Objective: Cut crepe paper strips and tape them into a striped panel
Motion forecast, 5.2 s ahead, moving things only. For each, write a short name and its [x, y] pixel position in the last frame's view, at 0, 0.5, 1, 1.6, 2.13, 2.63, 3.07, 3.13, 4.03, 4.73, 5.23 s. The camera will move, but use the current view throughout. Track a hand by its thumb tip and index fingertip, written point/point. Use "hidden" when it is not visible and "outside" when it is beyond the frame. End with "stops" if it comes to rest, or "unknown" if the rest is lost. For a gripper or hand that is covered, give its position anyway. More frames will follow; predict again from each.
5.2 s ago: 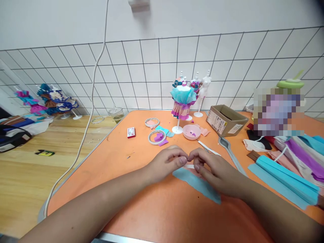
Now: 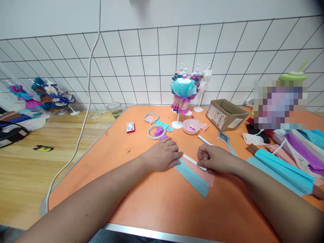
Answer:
pink and blue crepe paper panel: [194, 173] [193, 174] [191, 175] [188, 169] [186, 173] [185, 170] [190, 152] [190, 153] [193, 162] [195, 163] [197, 165]
white tape strip with backing: [193, 161] [193, 162] [192, 164] [189, 159] [187, 162] [185, 159] [187, 142] [187, 143] [188, 150] stops
left hand: [181, 163]/[183, 156] [180, 165]/[183, 157] [180, 168]/[186, 157] [178, 167]/[178, 154] [184, 160]/[180, 153] [185, 161]/[182, 162] [176, 145]/[173, 149] [176, 145]/[172, 150] [184, 151]/[182, 157] [186, 153]/[184, 158] [186, 151]/[184, 155]
right hand: [200, 165]/[202, 161] [198, 166]/[203, 160] [198, 169]/[202, 164] [202, 163]/[208, 161] [194, 160]/[197, 162] [189, 159]/[185, 153] [200, 144]/[195, 145] [200, 144]/[196, 145] [195, 149]/[192, 146] [196, 149]/[195, 150] [196, 148]/[193, 143]

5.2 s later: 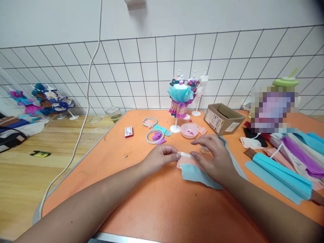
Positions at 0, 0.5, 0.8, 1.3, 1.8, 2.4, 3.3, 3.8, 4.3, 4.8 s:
pink and blue crepe paper panel: [195, 171] [192, 173] [190, 175] [189, 173] [187, 172] [188, 171] [188, 170] [188, 171] [189, 171] [190, 174]
white tape strip with backing: [187, 155] [185, 157] [184, 157] [183, 155] [181, 155] [181, 153] [180, 152] [180, 153] [184, 156] [183, 159]
right hand: [193, 153]/[191, 148] [190, 158]/[187, 160] [189, 160]/[186, 162] [189, 158]/[183, 160] [188, 160]/[181, 158] [188, 159]/[180, 156] [188, 159]/[180, 157] [188, 160]/[178, 157] [189, 159]/[186, 156] [189, 163]/[186, 164]

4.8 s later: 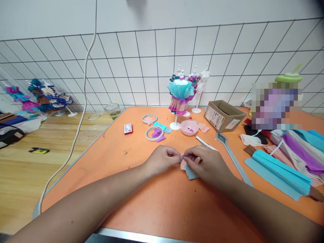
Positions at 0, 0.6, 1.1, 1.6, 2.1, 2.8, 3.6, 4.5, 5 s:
pink and blue crepe paper panel: [189, 171] [190, 170] [189, 165] [189, 161] [186, 167] [188, 159] [183, 152] [182, 150] [178, 153]
white tape strip with backing: [183, 156] [184, 155] [185, 152] [187, 151] [184, 153] [188, 148] [189, 146] [205, 140] [207, 145]
left hand: [184, 158]/[183, 163] [185, 157]/[184, 162] [185, 153]/[186, 157] [180, 150]/[178, 154] [186, 155]/[185, 156] [178, 152]/[176, 153] [165, 148]/[163, 148] [164, 148]/[162, 148] [160, 149]/[162, 147]
right hand: [189, 159]/[186, 160] [186, 157]/[188, 158] [186, 153]/[188, 155] [191, 150]/[194, 151] [184, 157]/[184, 144] [191, 148]/[189, 142] [199, 145]/[196, 141] [220, 137]/[214, 135] [222, 142]/[221, 143]

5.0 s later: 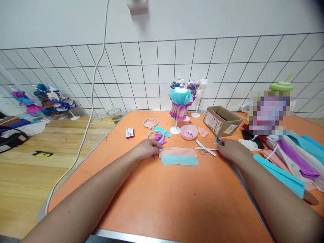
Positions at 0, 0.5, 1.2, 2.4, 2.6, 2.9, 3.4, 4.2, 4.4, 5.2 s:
white tape roll: [156, 137] [156, 137] [156, 137] [155, 137] [155, 135] [159, 131] [182, 139] [157, 138] stops
pink and blue crepe paper panel: [179, 157] [182, 160] [182, 160] [174, 162] [174, 162] [175, 166] [182, 170] [194, 166] [194, 173] [183, 174]
purple crepe paper strip: [159, 138] [159, 138] [159, 138] [159, 138] [160, 137] [166, 137] [186, 146] [209, 139] [208, 140] [178, 155]
left hand: [161, 153]/[163, 151] [161, 153]/[164, 152] [159, 156]/[163, 153] [153, 145]/[153, 143] [156, 141]/[155, 141] [158, 133]/[158, 135] [176, 146]/[175, 145] [187, 183]/[191, 169] [186, 191]/[195, 179] [181, 158]/[180, 155]
right hand: [221, 146]/[220, 148] [213, 154]/[213, 156] [221, 112]/[225, 112] [186, 174]/[178, 174] [185, 170]/[180, 169] [186, 165]/[182, 165] [187, 150]/[184, 141] [204, 143]/[205, 143] [203, 143]/[205, 143] [186, 161]/[183, 143]

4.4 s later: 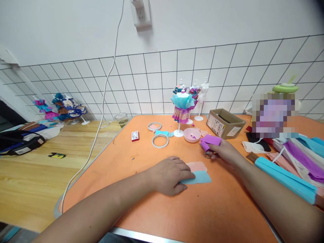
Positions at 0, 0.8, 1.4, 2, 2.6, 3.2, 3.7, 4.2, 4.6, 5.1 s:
pink and blue crepe paper panel: [196, 173] [185, 173] stops
purple crepe paper strip: [211, 142] [181, 156] [187, 153] [190, 152] [183, 154] [176, 161] [174, 157] [169, 159] [169, 160] [164, 152]
left hand: [189, 191]/[198, 180] [184, 159]/[183, 156] [177, 160]/[183, 151] [168, 155]/[176, 149] [160, 149]/[156, 150] [149, 162]/[149, 161] [155, 158]/[152, 159] [148, 162]/[152, 164] [151, 165]/[149, 164] [162, 155]/[163, 157]
right hand: [205, 145]/[207, 145] [188, 162]/[186, 145] [201, 152]/[201, 149] [216, 151]/[210, 137] [221, 135]/[211, 137] [201, 159]/[201, 154] [200, 157]/[200, 152] [199, 157]/[199, 153] [199, 158]/[199, 153] [205, 146]/[203, 143]

